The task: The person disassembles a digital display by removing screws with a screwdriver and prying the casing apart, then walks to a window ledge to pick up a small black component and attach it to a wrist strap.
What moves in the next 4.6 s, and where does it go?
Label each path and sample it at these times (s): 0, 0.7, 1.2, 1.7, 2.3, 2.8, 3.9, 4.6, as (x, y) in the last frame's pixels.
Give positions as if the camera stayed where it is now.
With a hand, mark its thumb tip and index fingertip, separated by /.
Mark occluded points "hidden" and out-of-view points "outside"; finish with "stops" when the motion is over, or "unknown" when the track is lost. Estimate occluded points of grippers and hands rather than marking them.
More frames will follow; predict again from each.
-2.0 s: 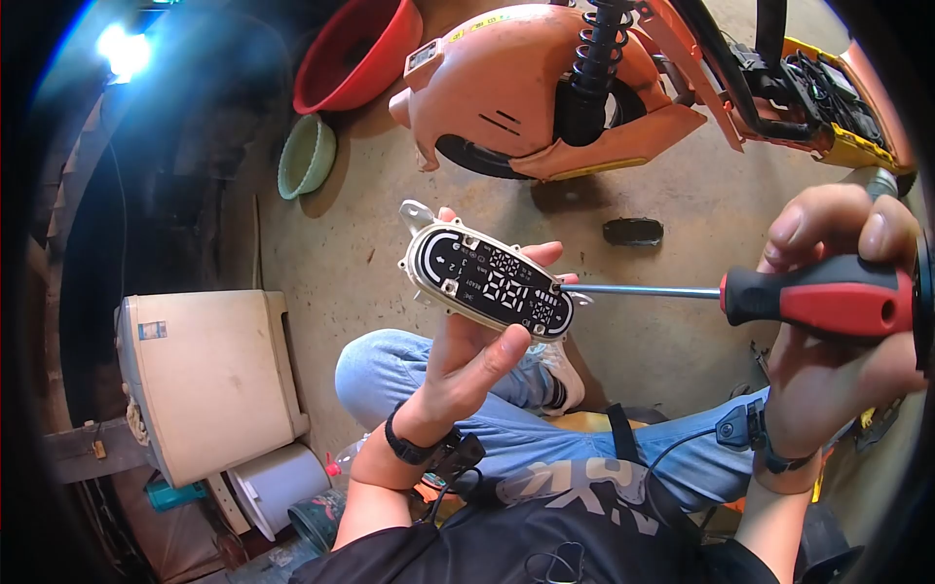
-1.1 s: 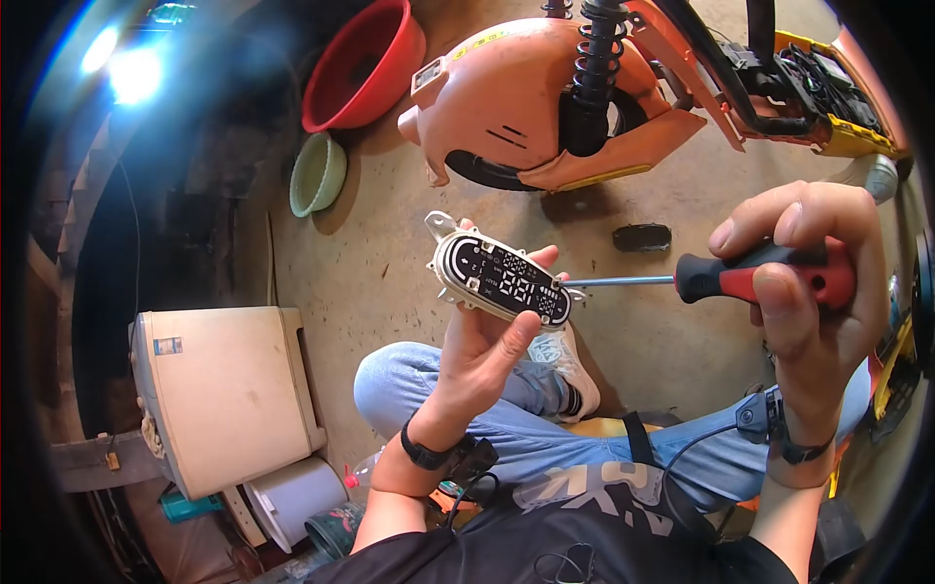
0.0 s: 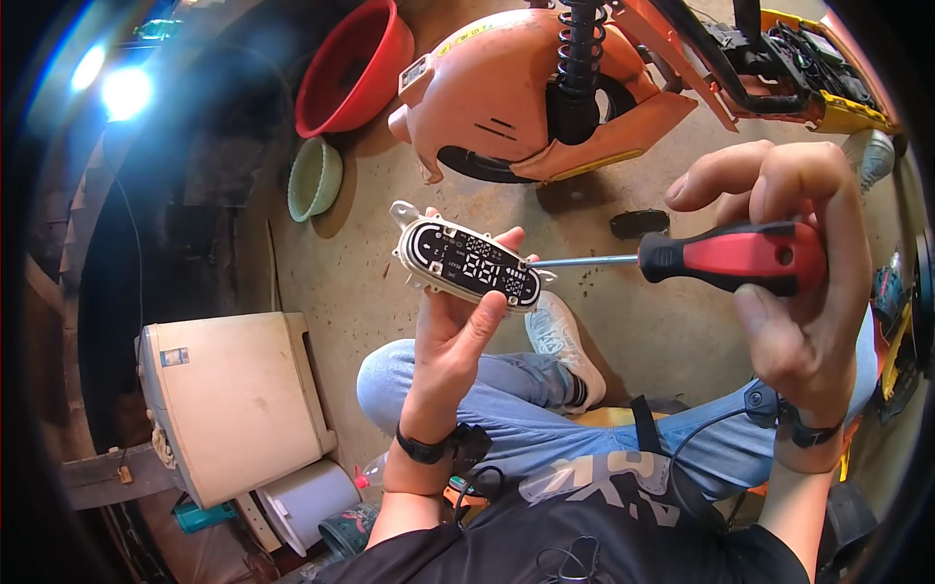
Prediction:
oval digital display in white casing: (470, 264) (471, 262) (457, 264) (456, 268) (456, 267) (450, 263) (441, 265) (441, 266)
red and black screwdriver: (701, 258) (707, 266) (679, 285) (674, 297) (671, 296) (663, 298) (635, 300) (630, 286)
left hand: (502, 295)/(441, 217) (444, 289)/(494, 247) (415, 272)/(483, 259) (420, 269)/(480, 257) (416, 269)/(481, 264) (410, 268)/(475, 249) (410, 268)/(465, 265) (409, 266)/(461, 261)
right hand: (750, 282)/(766, 189) (743, 295)/(773, 164) (718, 330)/(748, 172) (690, 330)/(739, 202) (686, 352)/(745, 189) (684, 334)/(726, 203) (671, 326)/(706, 184) (691, 313)/(711, 168)

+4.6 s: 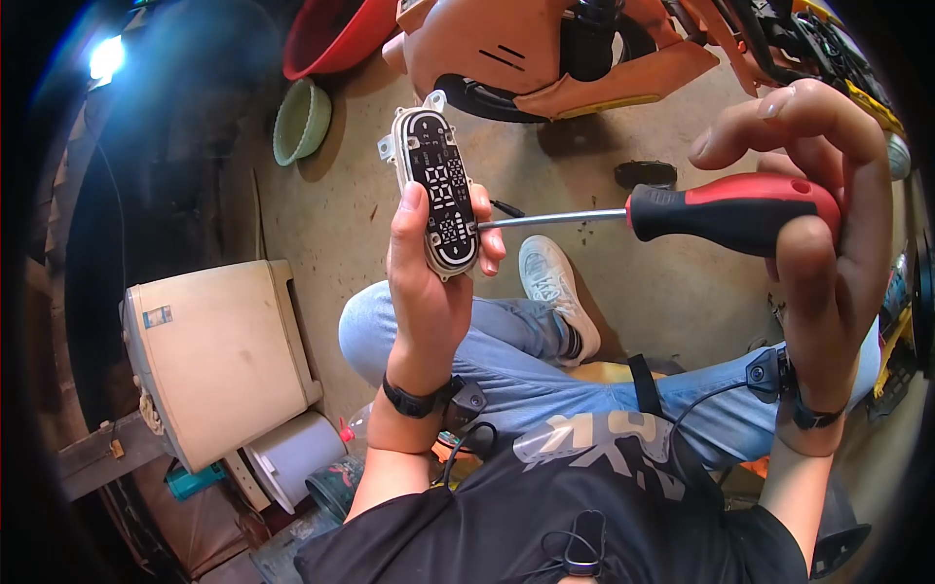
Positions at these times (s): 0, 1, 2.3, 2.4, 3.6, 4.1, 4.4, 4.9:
red and black screwdriver: (694, 213) (694, 206) (698, 202) (695, 204) (702, 188) (706, 192) (709, 187) (705, 178)
right hand: (779, 253)/(783, 98) (790, 238)/(760, 78) (784, 264)/(771, 62) (776, 231)/(761, 66) (768, 250)/(779, 30) (778, 254)/(776, 37) (769, 225)/(770, 32) (789, 215)/(763, 45)

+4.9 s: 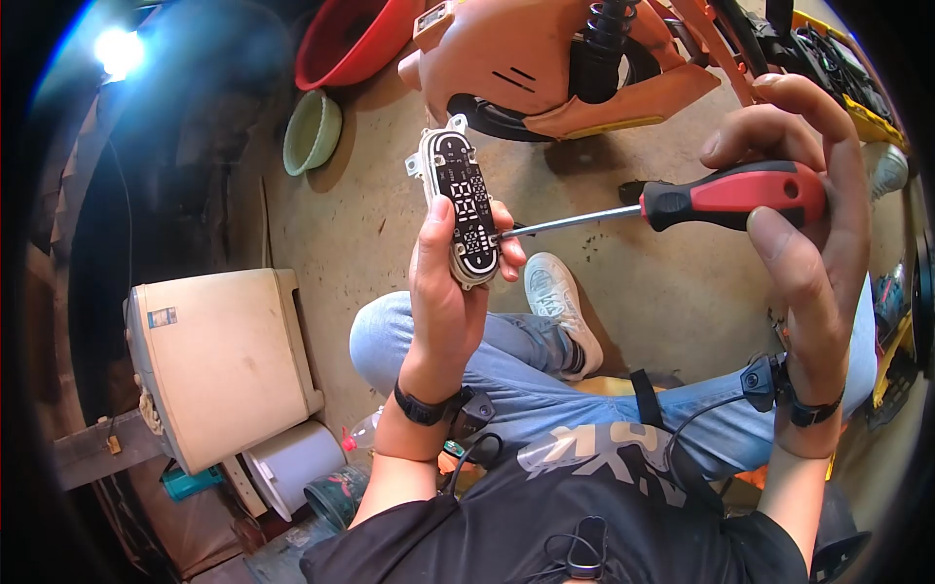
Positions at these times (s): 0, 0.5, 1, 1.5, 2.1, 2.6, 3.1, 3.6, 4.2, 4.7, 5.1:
oval digital display in white casing: (462, 204) (453, 201) (432, 209) (430, 213) (432, 217) (459, 219) (455, 213) (430, 214) (421, 216) (423, 231) (441, 242)
red and black screwdriver: (698, 200) (731, 177) (748, 172) (742, 180) (729, 228) (603, 277) (613, 209) (622, 231) (628, 201) (439, 424) (558, 441)
left hand: (428, 201)/(490, 206) (429, 206)/(483, 196) (450, 238)/(456, 179) (479, 245)/(454, 169) (468, 241)/(457, 170) (505, 254)/(495, 200) (487, 226)/(501, 220) (451, 217)/(477, 209) (438, 220)/(464, 207) (449, 244)/(460, 215) (389, 248)/(480, 210)
right hand: (771, 230)/(755, 75) (826, 189)/(797, 62) (835, 176)/(805, 62) (829, 186)/(800, 65) (791, 203)/(754, 102) (538, 295)/(564, 261) (561, 214)/(573, 195) (615, 239)/(621, 229) (601, 193)/(611, 199) (421, 552)/(412, 500) (506, 470)/(495, 392)

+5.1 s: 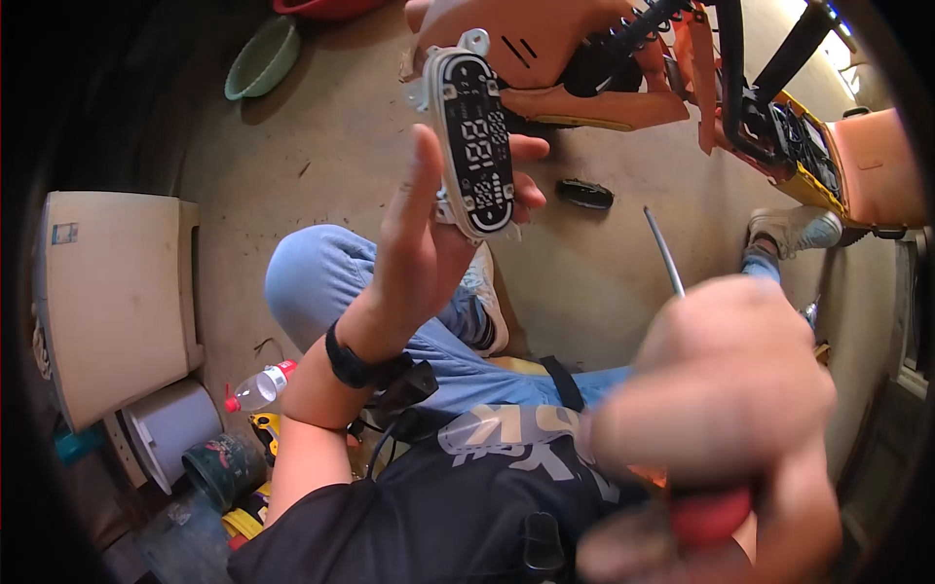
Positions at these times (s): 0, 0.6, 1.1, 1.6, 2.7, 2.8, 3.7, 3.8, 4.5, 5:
oval digital display in white casing: (472, 142) (558, 175) (573, 165) (569, 172) (559, 182) (560, 185) (541, 188) (537, 188) (493, 158) (577, 225)
red and black screwdriver: (684, 307) (621, 211) (622, 207) (621, 206) (614, 225) (611, 227) (603, 200) (601, 202) (627, 222) (605, 227)
left hand: (419, 127)/(516, 128) (531, 161)/(570, 168) (582, 213)/(562, 153) (580, 231)/(552, 149) (524, 178)/(540, 149) (523, 181)/(543, 150) (570, 268)/(555, 164) (569, 265)/(551, 165) (512, 181)/(505, 156) (570, 226)/(582, 210)
right hand: (582, 372)/(620, 256) (570, 223)/(598, 152) (576, 215)/(582, 162) (580, 212)/(580, 163) (605, 186)/(572, 168) (603, 191)/(574, 166) (547, 183)/(581, 180) (547, 180)/(578, 184) (625, 187)/(628, 191) (644, 186)/(616, 182)

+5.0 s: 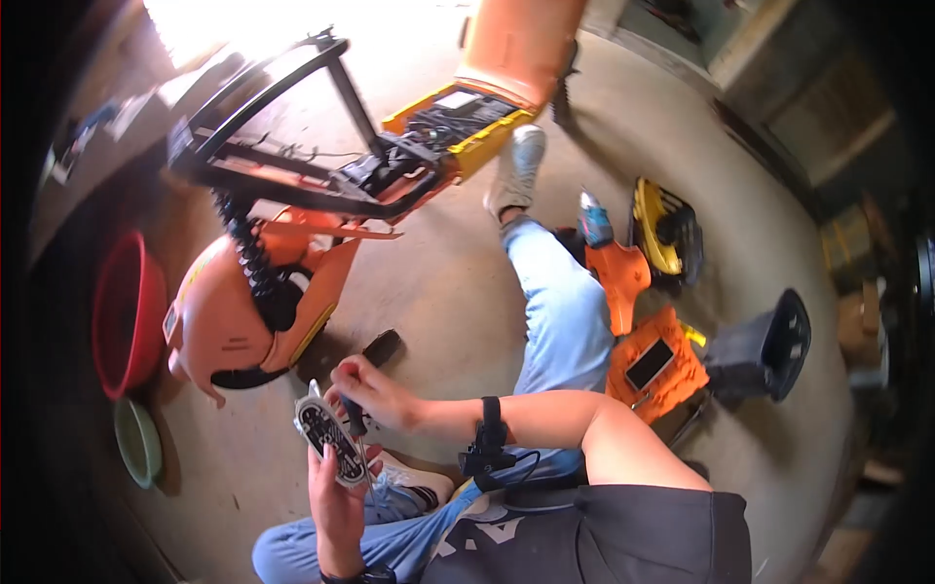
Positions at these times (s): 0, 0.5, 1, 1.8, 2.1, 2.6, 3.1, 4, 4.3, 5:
oval digital display in white casing: (332, 438) (347, 450) (350, 449) (352, 440) (353, 441) (351, 442) (351, 443) (325, 465) (319, 489) (296, 534)
red and black screwdriver: (354, 412) (372, 414) (372, 412) (370, 404) (371, 404) (370, 405) (369, 405) (345, 418) (340, 450) (295, 524)
left hand: (324, 448)/(329, 424) (337, 460)/(351, 433) (340, 458)/(355, 431) (341, 446)/(357, 423) (342, 447)/(359, 423) (341, 448)/(358, 423) (340, 448)/(356, 424) (321, 477)/(329, 451) (315, 498)/(316, 473) (304, 546)/(296, 519)
right hand: (338, 372)/(335, 377) (564, 291)/(569, 267) (647, 348)/(673, 356) (644, 352)/(667, 363) (643, 351)/(668, 363) (644, 351)/(669, 362) (644, 351)/(668, 362) (718, 458)/(828, 385) unknown

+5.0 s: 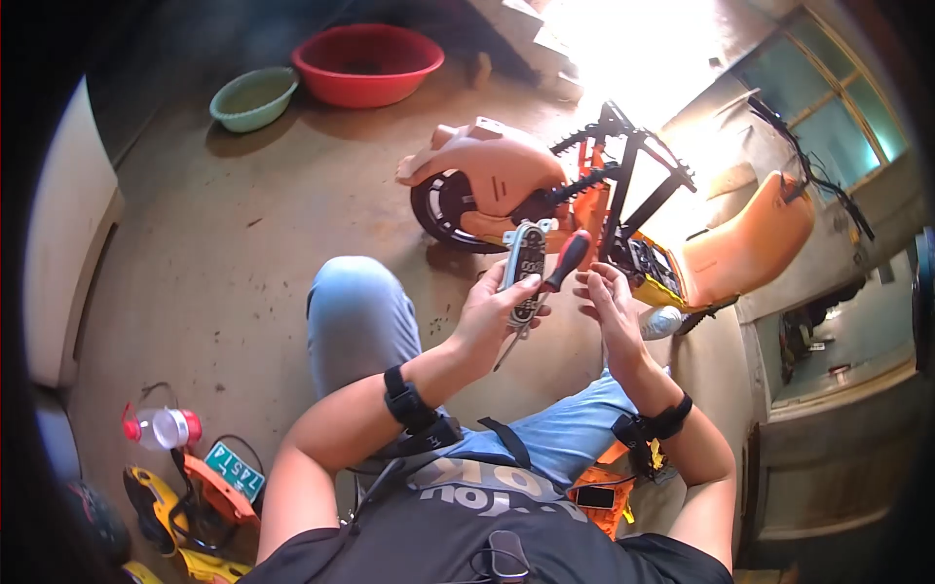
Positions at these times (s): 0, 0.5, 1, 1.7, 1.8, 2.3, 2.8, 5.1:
oval digital display in white casing: (523, 272) (524, 267) (507, 283) (499, 297) (489, 294) (462, 285) (464, 285) (548, 251)
red and black screwdriver: (562, 267) (540, 257) (514, 265) (503, 286) (493, 285) (466, 276) (471, 275) (548, 236)
left hand: (533, 279)/(532, 269) (534, 310)/(517, 268) (524, 322)/(505, 285) (540, 317)/(534, 303) (540, 313)/(535, 303) (538, 308)/(532, 299) (536, 307)/(532, 297) (456, 246)/(464, 236)
right hand: (592, 276)/(593, 264) (519, 284)/(527, 266) (501, 288)/(504, 277) (503, 315)/(508, 290) (493, 315)/(498, 290) (461, 301)/(473, 276) (466, 306)/(479, 283) (638, 341)/(640, 327)

